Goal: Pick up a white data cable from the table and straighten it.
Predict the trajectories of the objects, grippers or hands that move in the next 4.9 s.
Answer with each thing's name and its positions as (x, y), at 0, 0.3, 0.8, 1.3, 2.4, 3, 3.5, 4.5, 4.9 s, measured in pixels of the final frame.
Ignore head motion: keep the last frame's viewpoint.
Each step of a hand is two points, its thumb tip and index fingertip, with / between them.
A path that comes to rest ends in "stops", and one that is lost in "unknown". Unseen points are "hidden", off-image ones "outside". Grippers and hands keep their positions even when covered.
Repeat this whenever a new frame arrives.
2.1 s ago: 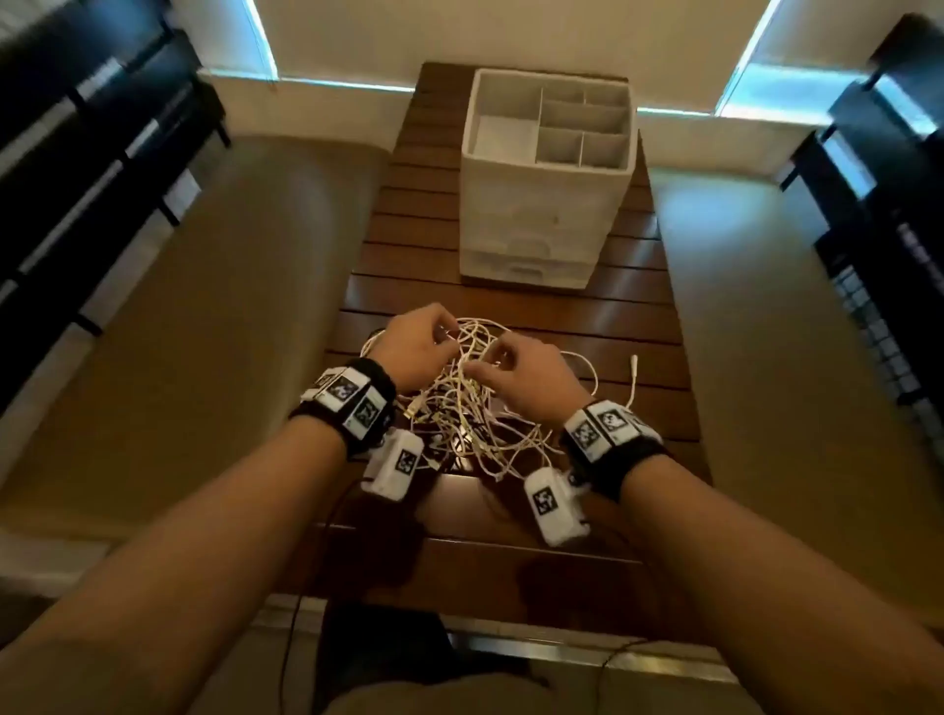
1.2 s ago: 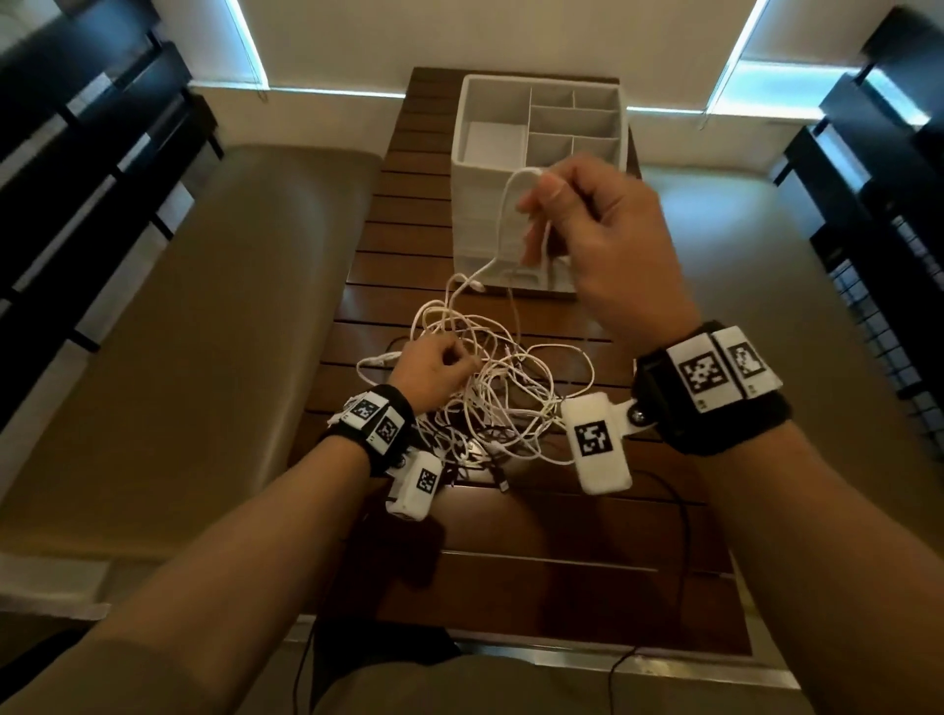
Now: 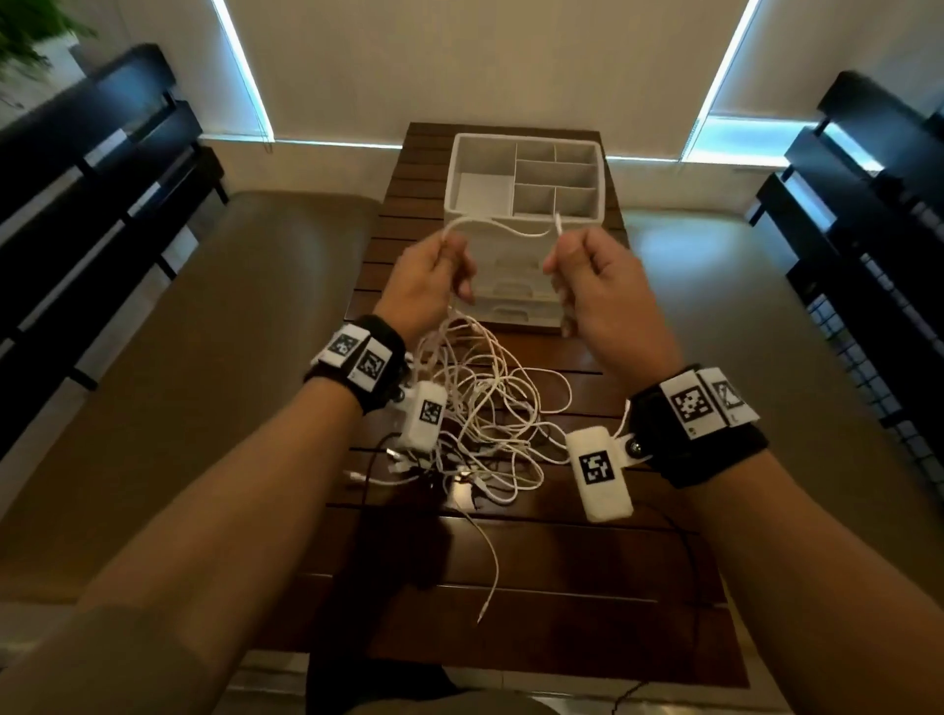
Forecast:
white data cable: (494, 224) (557, 186) (508, 302) (517, 331) (510, 345) (489, 336) (477, 321) (363, 322) (432, 343)
left hand: (460, 240)/(474, 268) (479, 170)/(501, 212) (456, 333)/(460, 372) (400, 344)/(411, 380) (525, 369)/(519, 319) (488, 296)/(514, 317) (435, 141)/(469, 206) (369, 97)/(380, 148) (458, 275)/(471, 317)
right hand: (565, 239)/(550, 269) (497, 311)/(507, 307) (598, 186)/(561, 238) (583, 274)/(575, 278) (534, 350)/(517, 341) (513, 353)/(511, 360) (490, 386)/(493, 409) (530, 411)/(539, 436) (515, 454)/(517, 470)

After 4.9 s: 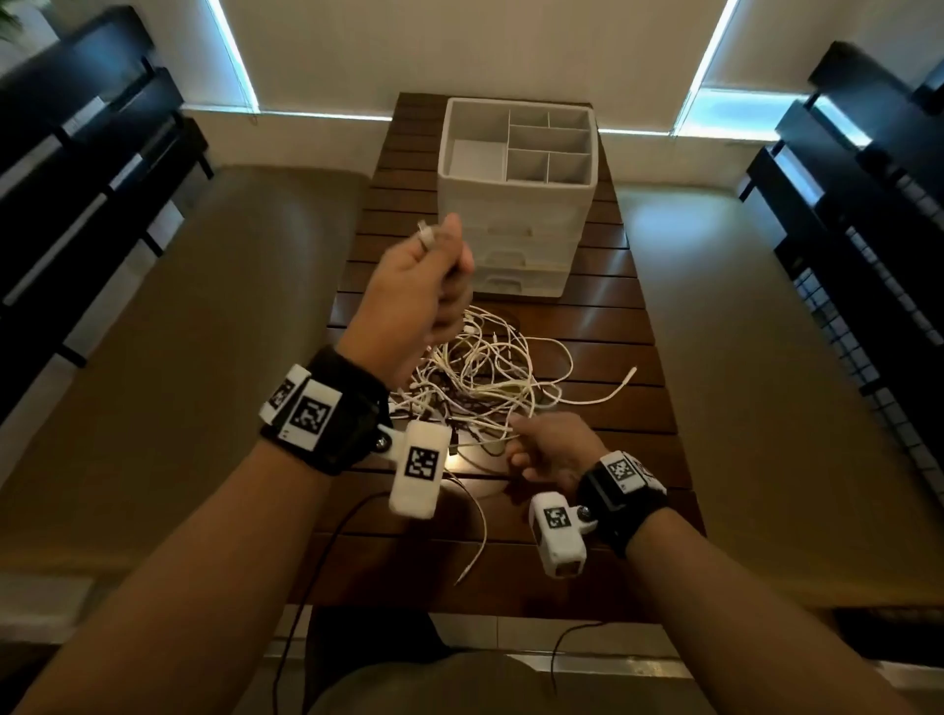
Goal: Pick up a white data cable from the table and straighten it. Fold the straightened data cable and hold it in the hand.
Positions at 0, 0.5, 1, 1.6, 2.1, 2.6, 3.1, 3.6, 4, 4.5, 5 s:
white data cable: (431, 295) (466, 332) (469, 377) (476, 387) (466, 368) (467, 285) (473, 258) (451, 283) (424, 300) (449, 233) (469, 293)
thick cream-white data cable: hidden hidden hidden (515, 305) (521, 251) (485, 339) (485, 349) (476, 267) (514, 228) (523, 288) (498, 281)
left hand: (455, 227)/(469, 268) (490, 317)/(505, 360) (489, 370)/(482, 409) (500, 386)/(495, 414) (491, 370)/(502, 382) (502, 272)/(510, 303) (502, 248)/(497, 298) (474, 22)/(458, 88) (469, 85)/(448, 153) (522, 258)/(487, 256) (512, 212)/(501, 235)
right hand: (510, 414)/(512, 430) (541, 355)/(530, 374) (531, 368)/(538, 385) (512, 302)/(510, 330) (537, 275)/(526, 280) (491, 365)/(480, 356) (475, 385)/(464, 383) (473, 378)/(464, 386) (481, 302)/(475, 330) (482, 306)/(474, 321) (487, 352)/(481, 368)

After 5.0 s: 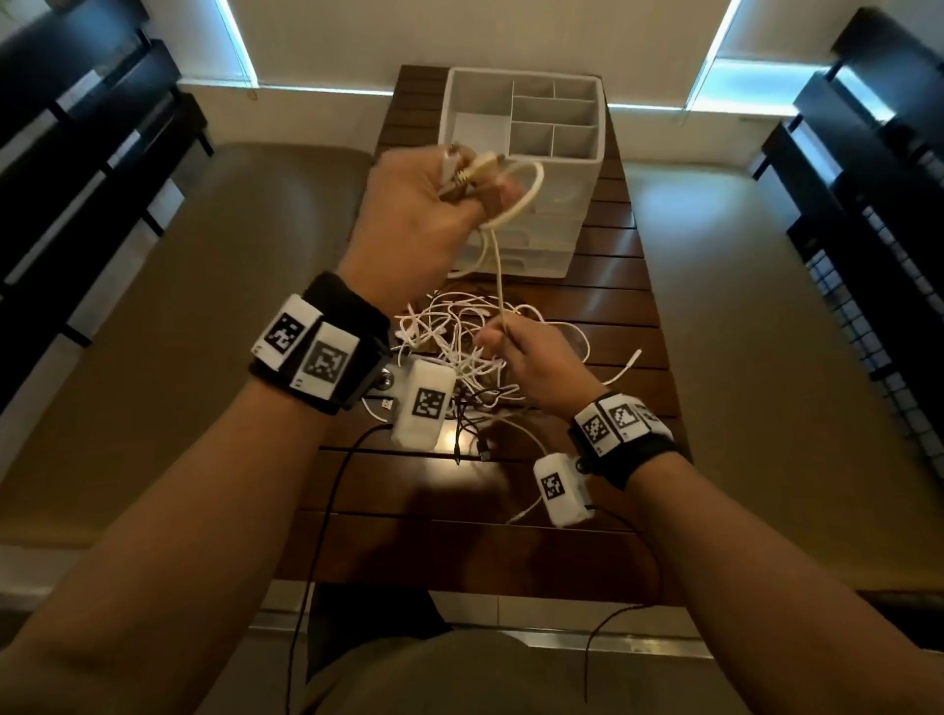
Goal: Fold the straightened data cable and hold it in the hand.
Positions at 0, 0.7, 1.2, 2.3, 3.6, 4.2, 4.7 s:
white data cable: (466, 270) (451, 294) (441, 262) (464, 280) (377, 304) (468, 398) (469, 325)
thick cream-white data cable: (497, 258) (485, 295) (504, 275) (517, 258) (443, 351) (487, 432) (476, 332)
left hand: (511, 184)/(500, 209) (496, 212)/(486, 228) (489, 281)/(476, 304) (484, 188)/(485, 197) (329, 48)/(321, 100) (500, 196)/(488, 263) (497, 107)/(475, 164)
right hand: (487, 333)/(481, 349) (492, 269)/(482, 276) (513, 232)/(496, 207) (486, 324)/(477, 328) (528, 437)/(489, 477) (462, 377)/(462, 306) (428, 423)/(444, 449)

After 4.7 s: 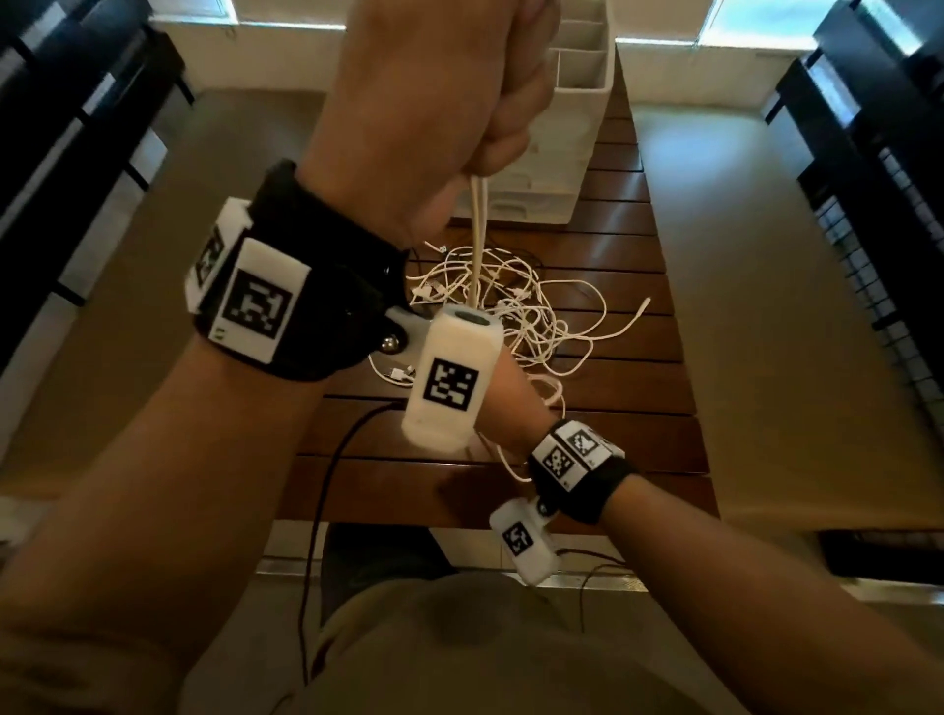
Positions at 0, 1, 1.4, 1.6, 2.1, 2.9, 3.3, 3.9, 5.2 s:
white data cable: (475, 251) (479, 243) (424, 228) (424, 229) (426, 240) (426, 244) (395, 222) (393, 259) (469, 296)
thick cream-white data cable: (482, 258) (485, 254) (442, 244) (446, 247) (458, 251) (451, 269) (430, 256) (429, 299) (478, 306)
tangled pile of cables: (494, 307) (494, 307) (494, 307) (494, 307) (494, 310) (504, 286) (519, 299) stops
left hand: outside/(485, 42) outside/(517, 97) unknown
right hand: (433, 361)/(449, 389) (432, 294)/(450, 234) (459, 351)/(501, 387) (485, 334)/(521, 374) (518, 346)/(548, 373) (510, 312)/(506, 336) (512, 251)/(530, 303) (528, 366)/(547, 340) (442, 322)/(446, 265)

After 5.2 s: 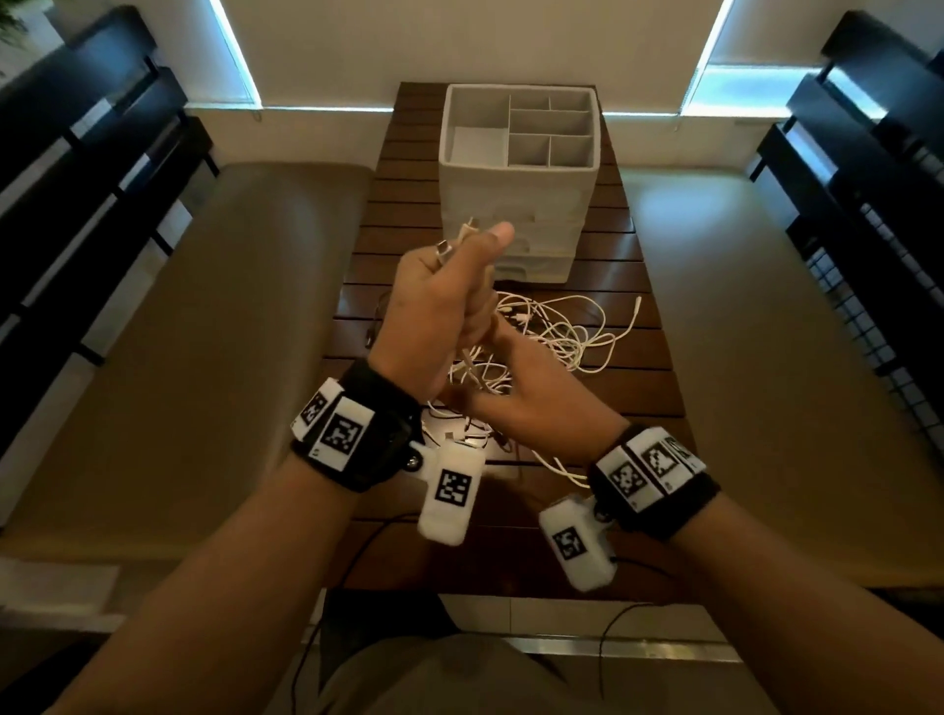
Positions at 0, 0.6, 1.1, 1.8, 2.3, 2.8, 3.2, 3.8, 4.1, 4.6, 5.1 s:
white data cable: (469, 369) (457, 379) (463, 404) (481, 491) (458, 513) (449, 536) (455, 496) (449, 514) (441, 505) (436, 524) (435, 513)
thick cream-white data cable: (478, 377) (470, 395) (476, 425) (493, 502) (478, 519) (522, 479) (479, 528) (511, 516) (514, 533) (495, 545) (467, 586)
left hand: (501, 241)/(465, 297) (439, 121)/(388, 186) (504, 200)/(452, 253) (575, 289)/(509, 362) (580, 337)/(528, 409) (539, 336)/(509, 398) (563, 314)/(507, 369) (528, 302)/(495, 361) (530, 300)/(492, 355) (518, 341)/(480, 391) (513, 329)/(460, 377)
right hand: (444, 391)/(448, 337) (481, 502)/(507, 534) (441, 498)/(452, 440) (454, 559)/(483, 566) (438, 688)/(436, 629) (565, 513)/(554, 478) (473, 659)/(487, 653) (535, 513)/(541, 480) (513, 529)/(524, 528) (547, 511)/(552, 488) (502, 569)/(496, 561)

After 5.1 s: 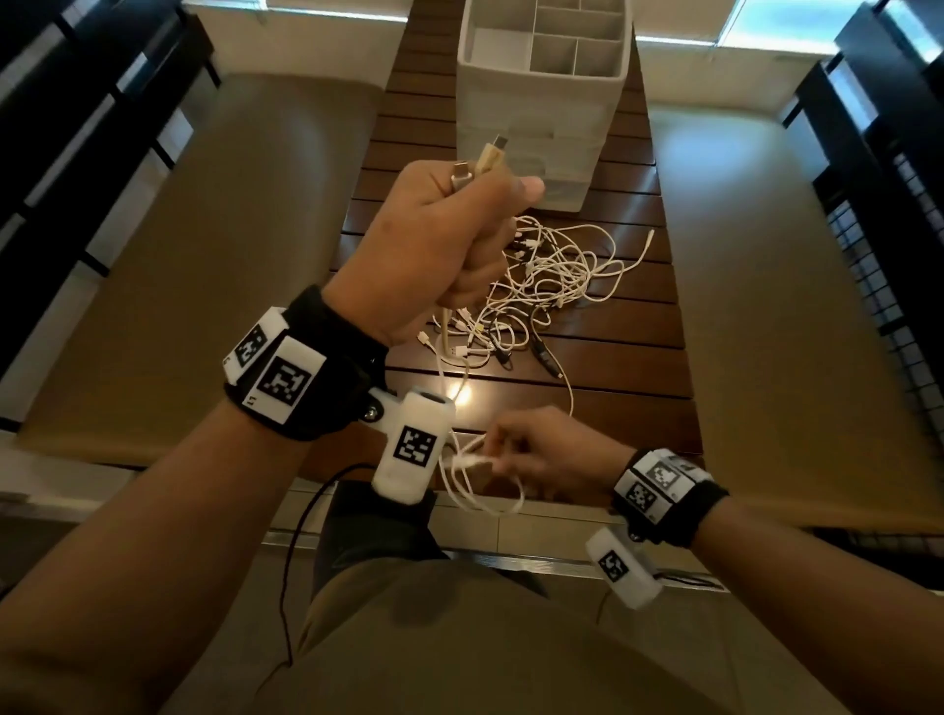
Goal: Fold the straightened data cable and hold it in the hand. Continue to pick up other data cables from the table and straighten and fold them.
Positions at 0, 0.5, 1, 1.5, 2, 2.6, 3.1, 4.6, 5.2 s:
white data cable: (441, 369) (448, 398) (418, 395) (431, 392) (475, 380) (431, 383) (440, 419) (498, 344) (455, 349)
thick cream-white data cable: (465, 457) (479, 443) (464, 443) (483, 435) (480, 372) (476, 414) (483, 432) (505, 347) (483, 371)
left hand: (528, 196)/(473, 233) (547, 228)/(480, 264) (521, 266)/(486, 303) (525, 249)/(491, 284) (556, 183)/(497, 225) (533, 226)/(499, 267) (560, 275)/(512, 312) (567, 211)/(527, 252) (509, 201)/(488, 245)
right hand: (497, 461)/(491, 455) (513, 459)/(512, 430) (565, 431)/(557, 427) (537, 355)/(526, 352) (452, 464)/(450, 478) (494, 502)/(475, 443) (548, 368)/(556, 354) (453, 372)/(486, 395) (502, 328)/(512, 331)

